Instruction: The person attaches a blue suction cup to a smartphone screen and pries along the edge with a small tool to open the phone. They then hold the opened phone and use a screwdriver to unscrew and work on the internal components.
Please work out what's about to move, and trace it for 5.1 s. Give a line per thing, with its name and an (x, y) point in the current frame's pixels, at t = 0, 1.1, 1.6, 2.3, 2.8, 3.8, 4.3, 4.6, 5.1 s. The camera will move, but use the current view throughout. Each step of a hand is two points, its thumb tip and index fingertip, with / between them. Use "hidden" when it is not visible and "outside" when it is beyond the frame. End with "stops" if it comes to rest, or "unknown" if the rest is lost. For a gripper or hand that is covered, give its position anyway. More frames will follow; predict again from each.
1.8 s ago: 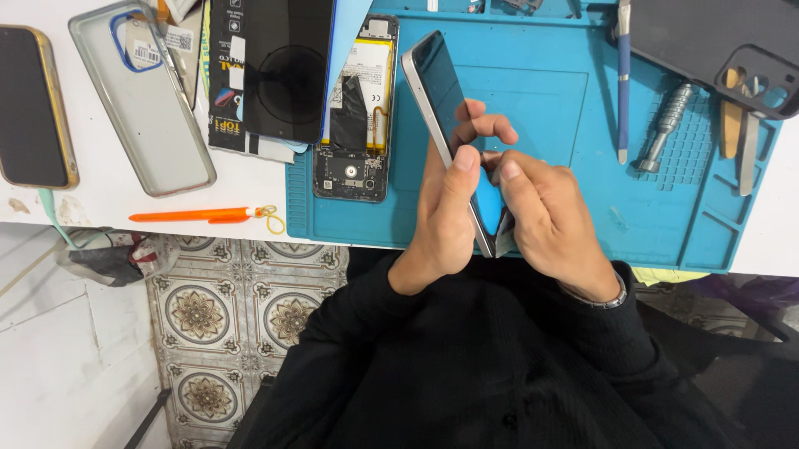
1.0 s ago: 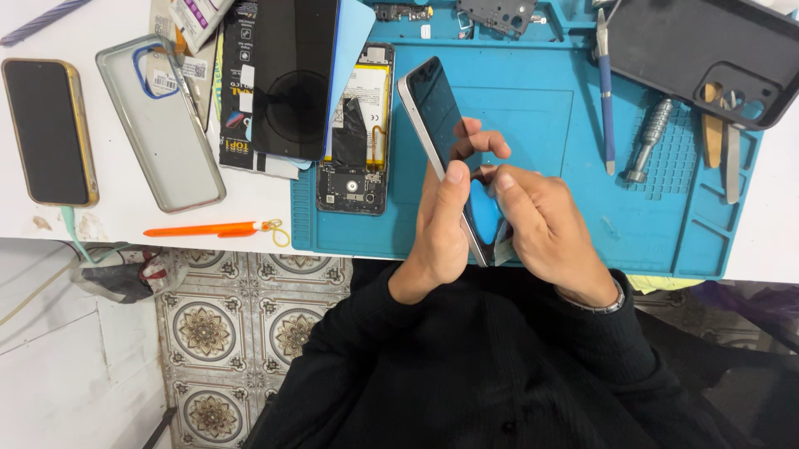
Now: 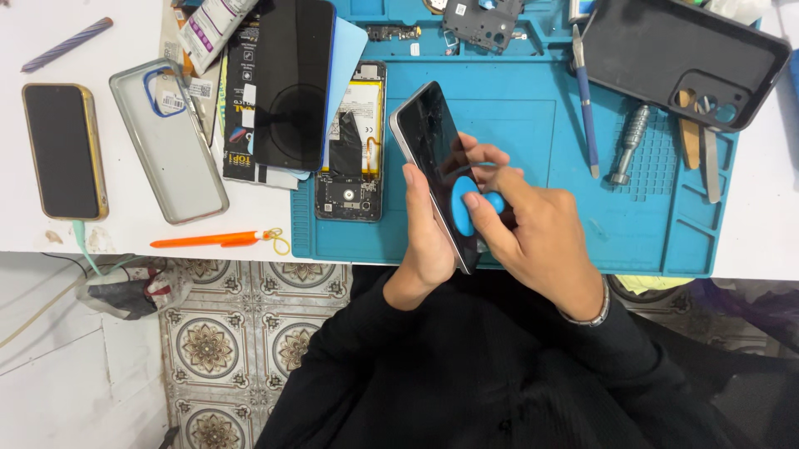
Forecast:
smartphone with cracked screen: (437, 168) (456, 171) (453, 173) stops
blue suction cup: (472, 206) (484, 209) (482, 211) (478, 226) (478, 227) (569, 183) (535, 181) stops
clear plastic pry piece: hidden (499, 247) (501, 249) (514, 263) (514, 264) hidden hidden hidden hidden
left hand: (398, 166)/(476, 140) (445, 166)/(492, 146) (431, 165)/(497, 141) (396, 167)/(496, 134) (397, 165)/(496, 136) (384, 148)/(490, 125) (383, 152)/(487, 127) (383, 152)/(488, 132) (389, 159)/(491, 135)
right hand: (469, 200)/(482, 185) (502, 180)/(499, 205) (494, 188)/(502, 209) (458, 254)/(508, 217) (463, 253)/(497, 209) (558, 188)/(598, 192) (524, 190)/(555, 183) (521, 192)/(547, 184) (525, 182)/(546, 183)

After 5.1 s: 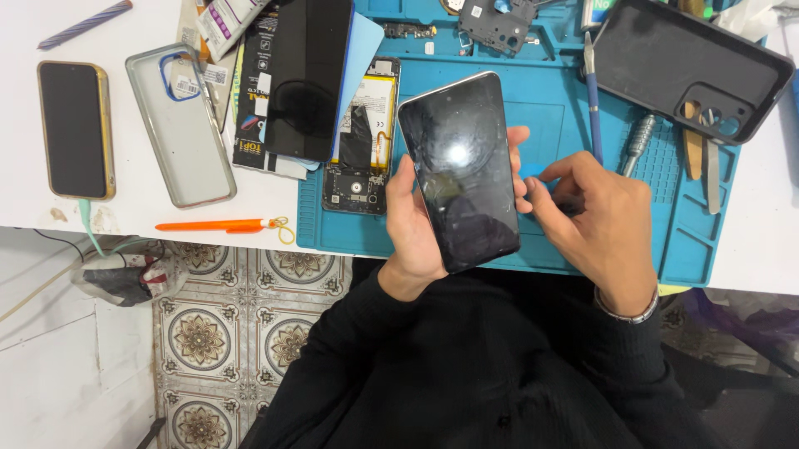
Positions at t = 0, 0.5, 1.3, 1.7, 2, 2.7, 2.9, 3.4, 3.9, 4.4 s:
smartphone with cracked screen: (459, 172) (478, 159) (442, 157) (454, 154) (479, 163) (489, 183) (481, 166) (461, 146) (489, 140) (506, 188)
black phone case: (692, 70) (692, 70) (688, 65) (706, 60) (774, 59) (583, 168) (551, 145) (495, 89) (463, 149) (506, 134)
left hand: (399, 152)/(501, 134) (474, 170)/(471, 116) (396, 157)/(446, 103) (395, 146)/(467, 96) (430, 139)/(496, 128) (489, 160)/(501, 128) (473, 149)/(478, 109) (448, 163)/(454, 107) (484, 179)/(478, 126) (399, 154)/(456, 142)
right hand: (530, 182)/(551, 184) (535, 193)/(556, 147) (683, 127)/(711, 100) (739, 126)/(753, 111) (796, 144)/outside (650, 142)/(665, 100) (570, 177)/(634, 70) (542, 150)/(522, 128) (567, 138)/(527, 126) (597, 137)/(597, 122)

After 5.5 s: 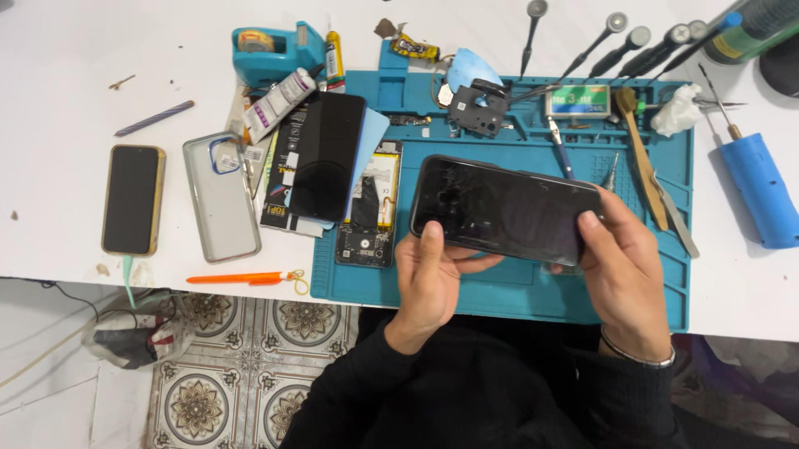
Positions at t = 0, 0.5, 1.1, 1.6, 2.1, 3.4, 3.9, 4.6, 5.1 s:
smartphone with cracked screen: (507, 215) (504, 219) (468, 203) (403, 175) (402, 163) (325, 161) (325, 155) (325, 150) (322, 165)
black phone case: (502, 181) (505, 215) (468, 203) (403, 175) (402, 163) (325, 161) (325, 155) (325, 150) (322, 165)
phone with exposed battery: (370, 205) (370, 205) (370, 205) (370, 205) (370, 205) (370, 205) (371, 194) (405, 207) (485, 212)
left hand: (431, 226)/(474, 221) (456, 246)/(454, 207) (444, 199)/(430, 161) (429, 207)/(357, 116) (428, 166)/(357, 109) (378, 211)/(278, 144) (358, 191)/(244, 136) (357, 194)/(253, 137) (406, 205)/(361, 153)
right hand: (588, 214)/(568, 188) (579, 218)/(581, 187) (500, 265)/(526, 262) (436, 286)/(435, 259) (446, 269)/(453, 259) (435, 281)/(444, 264) (341, 269)/(368, 191) (404, 274)/(434, 183) (537, 284)/(478, 213)

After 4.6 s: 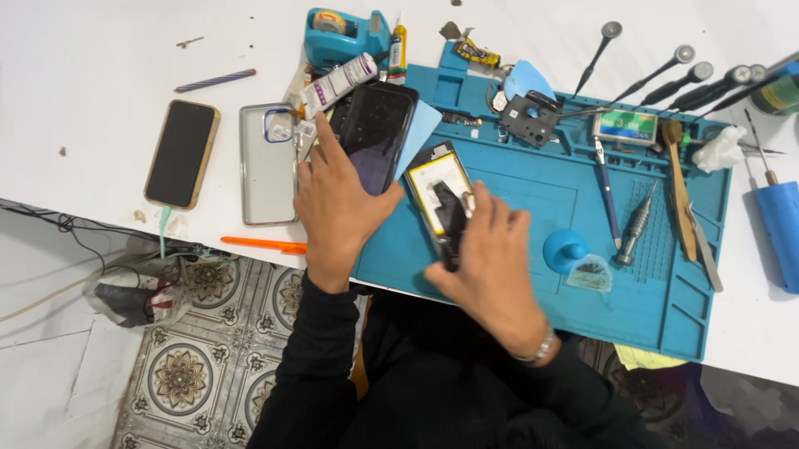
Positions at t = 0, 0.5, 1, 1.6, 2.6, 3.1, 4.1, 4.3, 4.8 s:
phone with exposed battery: (444, 202) (538, 218) (536, 324) (493, 196) (472, 194) (466, 191) (481, 192) (482, 192) (474, 195)
silver precision screwdriver: (637, 224) (637, 224) (637, 224) (652, 218) (624, 275) (551, 261) (554, 257) (556, 254) (574, 266)
left hand: (397, 184)/(311, 113) (455, 197)/(419, 142) (471, 233)/(524, 269) (479, 215)/(485, 165) (460, 200)/(469, 167) (462, 201)/(462, 169) (490, 221)/(483, 182) (494, 224)/(485, 183) (492, 224)/(479, 181)
right hand: (431, 268)/(477, 184) (575, 289)/(517, 218) (591, 376)/(533, 280) (620, 231)/(646, 214) (617, 269)/(625, 262) (549, 262)/(560, 256) (535, 261)/(541, 247) (537, 262)/(541, 242) (560, 274)/(567, 250)

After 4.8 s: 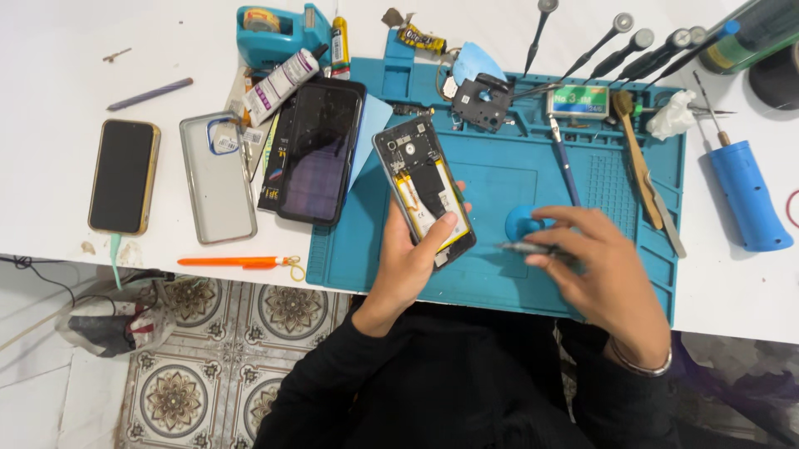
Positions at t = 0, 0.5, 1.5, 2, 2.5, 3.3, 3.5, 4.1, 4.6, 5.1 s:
blue suction cup: (524, 223) (595, 187) stops
phone with exposed battery: (424, 191) (433, 191) (415, 193) (416, 191) (420, 190) (421, 189) (421, 188) (421, 188) (441, 200) (437, 198)
silver precision screwdriver: (539, 249) (585, 208) (506, 243) (507, 242) (502, 244) (506, 244) (506, 243) (517, 240) stops
left hand: (453, 216)/(436, 172) (450, 212)/(445, 175) (420, 217)/(427, 180) (430, 219)/(426, 178) (441, 223)/(432, 179) (445, 222)/(435, 181) (446, 223)/(436, 181) (445, 222)/(436, 180) (452, 237)/(446, 183) (442, 232)/(441, 176)
right hand: (527, 258)/(531, 234) (580, 215)/(594, 192) (498, 249)/(500, 232) (496, 251)/(499, 230) (496, 256)/(499, 231) (494, 256)/(518, 209) (495, 261)/(520, 213) (506, 249)/(517, 233) stops

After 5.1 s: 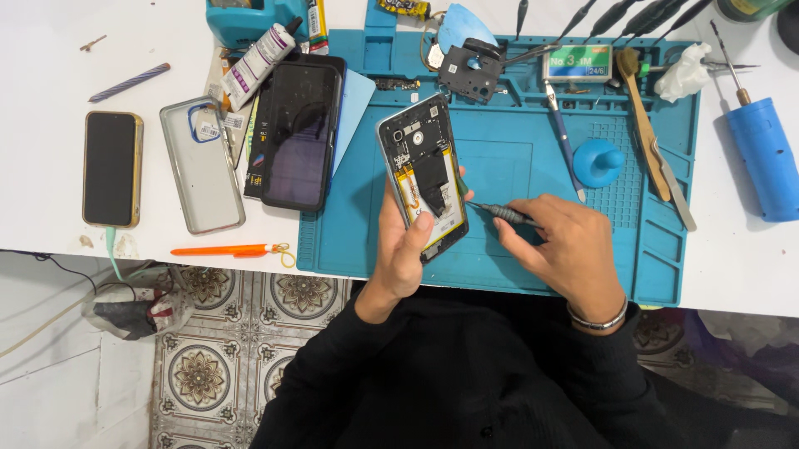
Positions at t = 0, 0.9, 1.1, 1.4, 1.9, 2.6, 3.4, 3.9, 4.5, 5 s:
phone with exposed battery: (422, 177) (388, 172) (375, 170) (373, 169) (378, 168) (379, 170) (394, 172) stops
silver precision screwdriver: (509, 215) (543, 203) (519, 199) (491, 223) stops
left hand: (427, 213)/(427, 154) (390, 204)/(391, 148) (346, 199)/(378, 145) (341, 194)/(382, 145) (345, 193)/(389, 147) (340, 187)/(389, 145) (364, 207)/(403, 155) (376, 213)/(402, 155) (380, 211)/(401, 155) (384, 210)/(402, 154)
right hand: (499, 224)/(513, 208) (531, 204)/(543, 188) (515, 210)/(523, 188) (491, 236)/(491, 206) (488, 236)/(487, 211) (488, 239)/(489, 219) (480, 238)/(489, 217) (480, 232)/(487, 211) (485, 235)/(501, 194) (480, 245)/(502, 200)

